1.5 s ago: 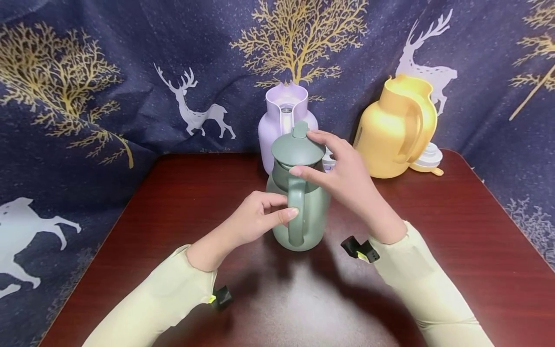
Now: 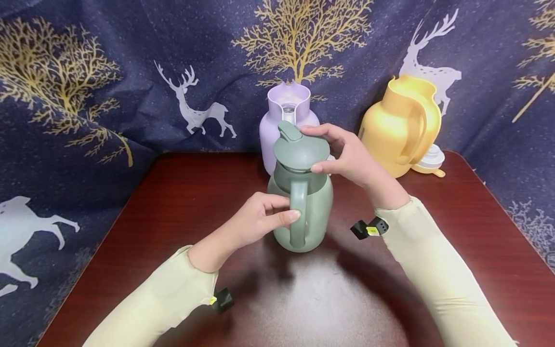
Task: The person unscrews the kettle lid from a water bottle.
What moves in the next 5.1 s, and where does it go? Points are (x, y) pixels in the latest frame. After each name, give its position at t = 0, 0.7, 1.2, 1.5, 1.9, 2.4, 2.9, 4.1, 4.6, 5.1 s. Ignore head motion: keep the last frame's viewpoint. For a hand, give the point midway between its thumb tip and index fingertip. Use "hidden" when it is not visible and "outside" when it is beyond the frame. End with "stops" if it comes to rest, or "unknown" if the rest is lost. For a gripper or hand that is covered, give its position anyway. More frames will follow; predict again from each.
green kettle lid with white stopper: (302, 151) (332, 132) (359, 157) (366, 165) (370, 178) (367, 194) (368, 201) (368, 213) (362, 217) (359, 220)
right hand: (302, 148) (340, 121) (369, 147) (369, 160) (374, 175) (369, 189) (365, 199) (359, 216) (358, 222) (358, 223)

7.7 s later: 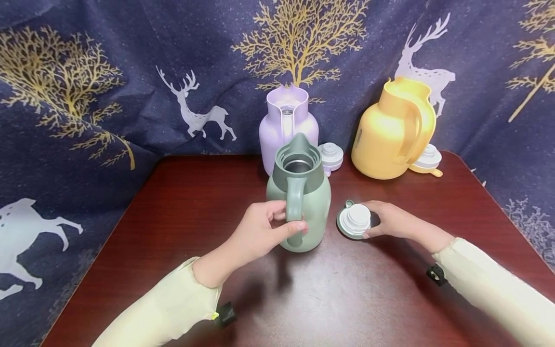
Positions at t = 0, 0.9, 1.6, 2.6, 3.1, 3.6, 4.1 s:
green thermos kettle: (298, 199) (267, 189) (239, 180) (210, 163) (202, 154) (198, 146) hidden
green kettle lid with white stopper: (354, 221) (315, 215) (287, 207) (259, 194) (247, 184) (243, 179) hidden
left hand: (303, 226) (263, 208) (230, 193) (197, 169) (187, 157) (179, 148) unknown
right hand: (359, 224) (318, 218) (291, 210) (263, 200) (251, 190) (247, 186) unknown

